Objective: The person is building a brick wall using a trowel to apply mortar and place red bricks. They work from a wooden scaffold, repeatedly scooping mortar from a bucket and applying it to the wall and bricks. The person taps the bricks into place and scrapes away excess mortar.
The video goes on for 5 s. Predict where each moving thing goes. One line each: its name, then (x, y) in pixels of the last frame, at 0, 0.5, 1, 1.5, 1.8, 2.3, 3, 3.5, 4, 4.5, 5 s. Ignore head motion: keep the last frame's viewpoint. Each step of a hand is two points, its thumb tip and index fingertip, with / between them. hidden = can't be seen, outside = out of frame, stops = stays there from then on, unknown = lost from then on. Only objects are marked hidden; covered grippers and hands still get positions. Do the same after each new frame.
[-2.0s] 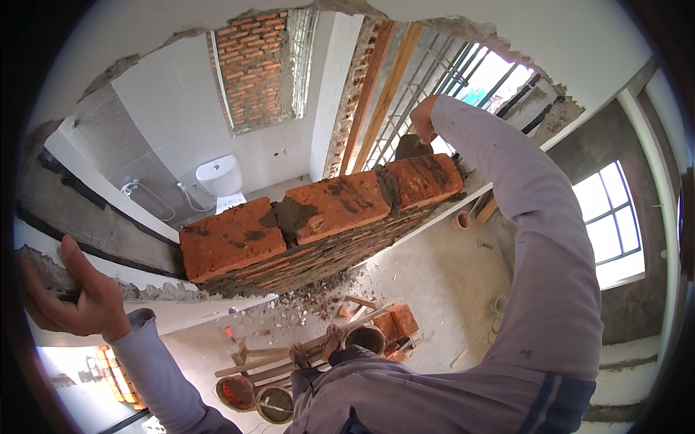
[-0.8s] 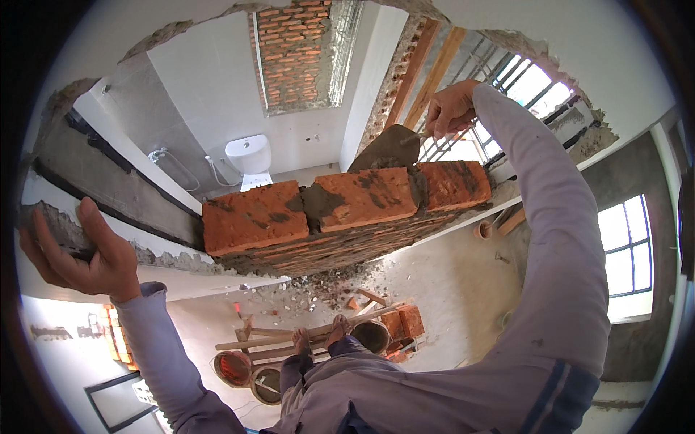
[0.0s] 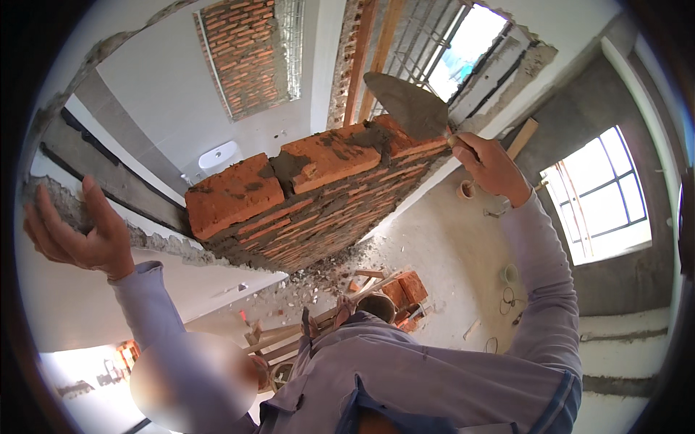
metal bricklaying trowel with wooden handle: (419, 112) (401, 148) (407, 124) (424, 90) (429, 116) (367, 170) (298, 208) (331, 198) (338, 184) (460, 188) (440, 169)
left hand: (87, 173)/(48, 173) (90, 164)/(68, 153) (86, 168)/(67, 154) (84, 169)/(65, 157) (83, 164)/(67, 153) (85, 162)/(69, 150) (83, 172)/(61, 153) (98, 163)/(67, 143) (103, 166)/(62, 147) (362, 146)/(363, 90) (396, 149)/(380, 109)
right hand: (460, 151)/(456, 145) (423, 173)/(431, 182) (429, 168)/(434, 155) (443, 138)/(446, 129) (443, 147)/(450, 142) (408, 176)/(413, 192) (289, 243)/(282, 240) (321, 231)/(305, 241) (329, 213)/(311, 219) (417, 211)/(424, 211) (398, 186)/(406, 188)

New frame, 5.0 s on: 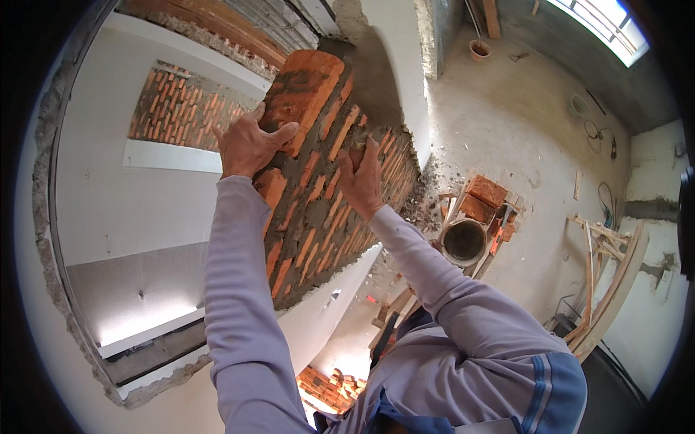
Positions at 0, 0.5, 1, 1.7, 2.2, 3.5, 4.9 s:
metal bricklaying trowel with wooden handle: (375, 92) (350, 70) (276, 65) (301, 46) (300, 211) (274, 222) (472, 252)
left hand: (300, 132)/(259, 108) (300, 130)/(259, 107) (303, 121)/(264, 107) (306, 117)/(266, 105) (216, 222)/(207, 201) (353, 350)/(348, 345) (414, 346)/(400, 326)
right hand: (345, 154)/(356, 148) (377, 141)/(380, 127) (334, 84)/(335, 69) (335, 72)/(342, 62) (315, 228)/(306, 252) (311, 230)/(336, 230) (468, 260)/(471, 266)

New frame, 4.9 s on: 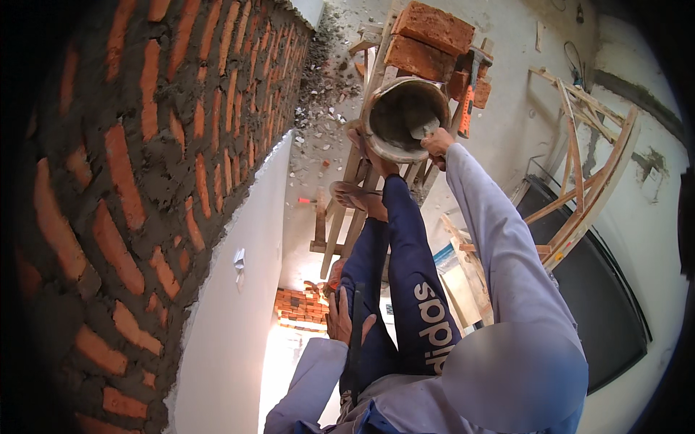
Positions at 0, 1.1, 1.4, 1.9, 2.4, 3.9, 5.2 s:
metal bricklaying trowel with wooden handle: (425, 129) (349, 318) hidden hidden hidden hidden outside
left hand: (373, 318)/(340, 289) outside unknown
right hand: (423, 145)/(427, 151) (475, 379)/(466, 355) unknown

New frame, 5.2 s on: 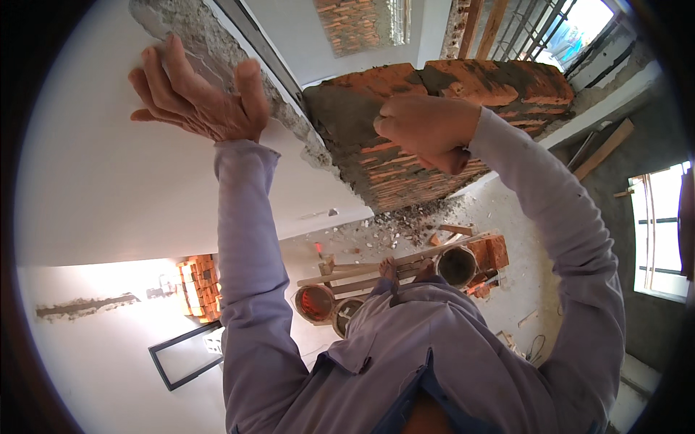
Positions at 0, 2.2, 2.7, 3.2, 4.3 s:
metal bricklaying trowel with wooden handle: (350, 119) (442, 279) (440, 272) (466, 279) (586, 134)
left hand: (252, 69)/(180, 38) (115, 61)/(61, 86) unknown
right hand: (387, 138)/(399, 133) (430, 283)/(433, 282) (432, 286)/(432, 284) (456, 305)/(456, 309) (575, 167)/(572, 169)

